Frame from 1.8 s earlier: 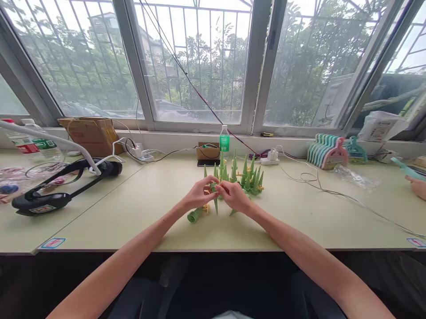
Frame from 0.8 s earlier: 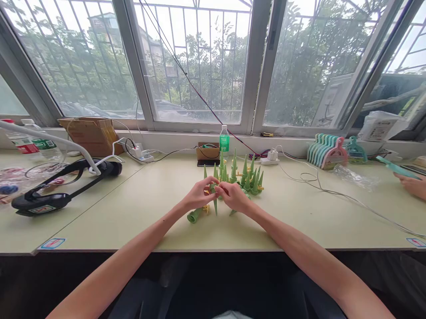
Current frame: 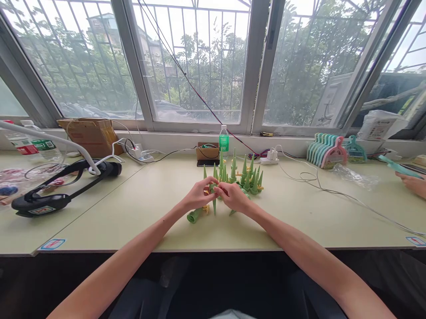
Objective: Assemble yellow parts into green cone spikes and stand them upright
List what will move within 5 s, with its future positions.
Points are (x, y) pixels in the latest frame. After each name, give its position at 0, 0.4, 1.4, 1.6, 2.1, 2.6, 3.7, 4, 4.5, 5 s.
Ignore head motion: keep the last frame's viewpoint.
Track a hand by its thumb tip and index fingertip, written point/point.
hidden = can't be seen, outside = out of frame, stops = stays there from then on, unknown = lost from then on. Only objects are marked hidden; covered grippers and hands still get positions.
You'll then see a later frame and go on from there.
green cone spike: (214, 198) (214, 199) (214, 199) (214, 199) (214, 197) (216, 196) (213, 185) (215, 187) (220, 189) (223, 191)
left hand: (220, 193)/(219, 187) (220, 193)/(220, 187) (220, 194)/(220, 187) (220, 194)/(219, 187) (221, 192)/(218, 185) (218, 183)/(216, 182) (213, 178)/(208, 179) (216, 181)/(211, 182) (219, 184)/(215, 189) (219, 184)/(214, 191)
right hand: (216, 189)/(222, 197) (216, 189)/(222, 197) (215, 189)/(222, 197) (216, 189)/(223, 197) (219, 185)/(226, 195) (220, 181)/(221, 186) (215, 190)/(214, 187) (218, 184)/(218, 186) (223, 179)/(223, 184) (226, 176)/(229, 184)

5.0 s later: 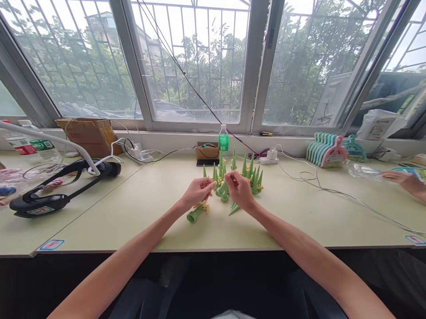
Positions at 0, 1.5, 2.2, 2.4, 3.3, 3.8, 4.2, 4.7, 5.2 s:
green cone spike: (223, 191) (218, 194) (217, 198) (217, 196) (217, 190) stops
left hand: (219, 183)/(214, 191) (218, 185)/(220, 185) (217, 183)/(217, 188) (216, 182)/(215, 186) (213, 180)/(212, 183) (208, 180)/(208, 183) (208, 183)/(208, 188) stops
right hand: (226, 176)/(229, 183) (221, 182)/(223, 189) (217, 185)/(217, 192) (218, 184)/(220, 191) (217, 181)/(218, 180) (214, 191)/(217, 197) (216, 203)/(221, 207) (234, 212)/(232, 210) (232, 214)/(230, 211)

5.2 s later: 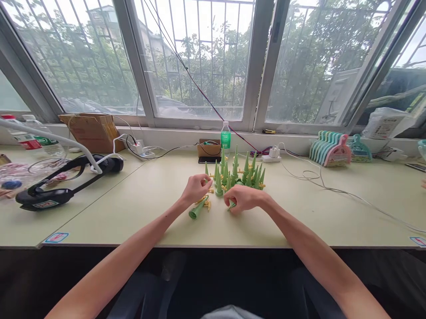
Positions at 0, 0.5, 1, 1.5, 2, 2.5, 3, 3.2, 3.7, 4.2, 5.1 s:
green cone spike: (219, 186) (219, 186) (218, 188) (220, 193) stops
small yellow valve part: hidden hidden hidden hidden (211, 190) (211, 190) (211, 190) (212, 191) (212, 192) (213, 191) (215, 180)
left hand: (211, 182)/(211, 186) (212, 183)/(211, 187) (212, 184)/(212, 188) (216, 183)/(213, 190) (209, 180)/(207, 187) (208, 185)/(208, 188) (211, 189)/(211, 192) (212, 190)/(212, 193) (212, 192)/(208, 195) (213, 191)/(208, 195) (218, 179)/(211, 184)
right hand: (233, 211)/(232, 208) (223, 205)/(223, 207) (217, 189)/(219, 192) (220, 182)/(221, 184) (220, 182)/(222, 185) (220, 182)/(220, 183) (218, 184)/(217, 185) (218, 185)/(218, 188) (218, 185)/(220, 191) (218, 185)/(220, 191) (215, 190)/(216, 184)

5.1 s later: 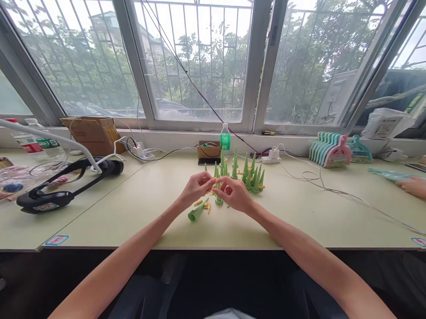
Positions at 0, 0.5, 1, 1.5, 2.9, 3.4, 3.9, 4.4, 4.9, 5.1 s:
green cone spike: (218, 196) (219, 196) (219, 196) (219, 195) (214, 185) (214, 185) (213, 183) (213, 183) (213, 180) (214, 179)
small yellow valve part: (215, 182) (219, 182) (224, 179) (223, 180) (218, 182) (217, 183) (217, 184) (217, 183) (219, 181) (219, 179)
left hand: (218, 180)/(211, 186) (216, 175)/(211, 184) (222, 189)/(216, 195) (222, 197)/(214, 198) (219, 180)/(211, 185) (218, 180)/(210, 186) (218, 183)/(208, 187) (218, 183)/(212, 184) (212, 173)/(214, 179) (211, 172)/(214, 179)
right hand: (214, 191)/(215, 186) (220, 185)/(222, 187) (226, 179)/(227, 180) (226, 178)/(227, 179) (220, 182)/(225, 186) (218, 184)/(223, 186) (218, 185)/(222, 192) (219, 184)/(224, 193) (220, 180)/(224, 190) (222, 179)/(223, 186)

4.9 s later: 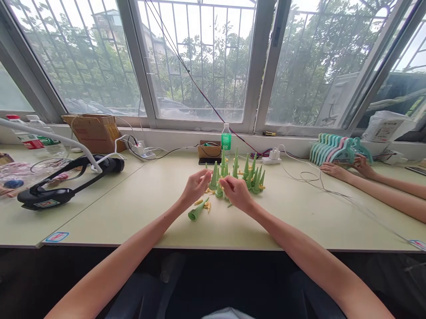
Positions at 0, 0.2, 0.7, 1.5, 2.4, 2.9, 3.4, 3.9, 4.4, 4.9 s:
left hand: (212, 172)/(214, 178) (212, 172)/(214, 178) (217, 177)/(218, 182) (220, 185)/(219, 177) (212, 174)/(216, 196) (220, 186)/(215, 191) (222, 191)/(214, 191) (214, 176)/(218, 175) (218, 182)/(217, 178) (220, 188)/(218, 177)

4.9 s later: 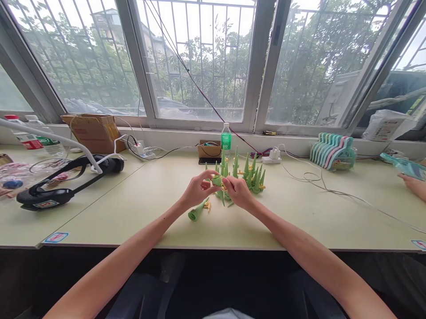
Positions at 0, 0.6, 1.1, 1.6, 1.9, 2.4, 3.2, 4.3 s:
left hand: (221, 188)/(218, 176) (212, 171)/(208, 196) (214, 175)/(217, 196) (217, 181)/(212, 194) (220, 186)/(215, 188) (222, 191)/(214, 190) (211, 174)/(210, 184) (222, 191)/(216, 191)

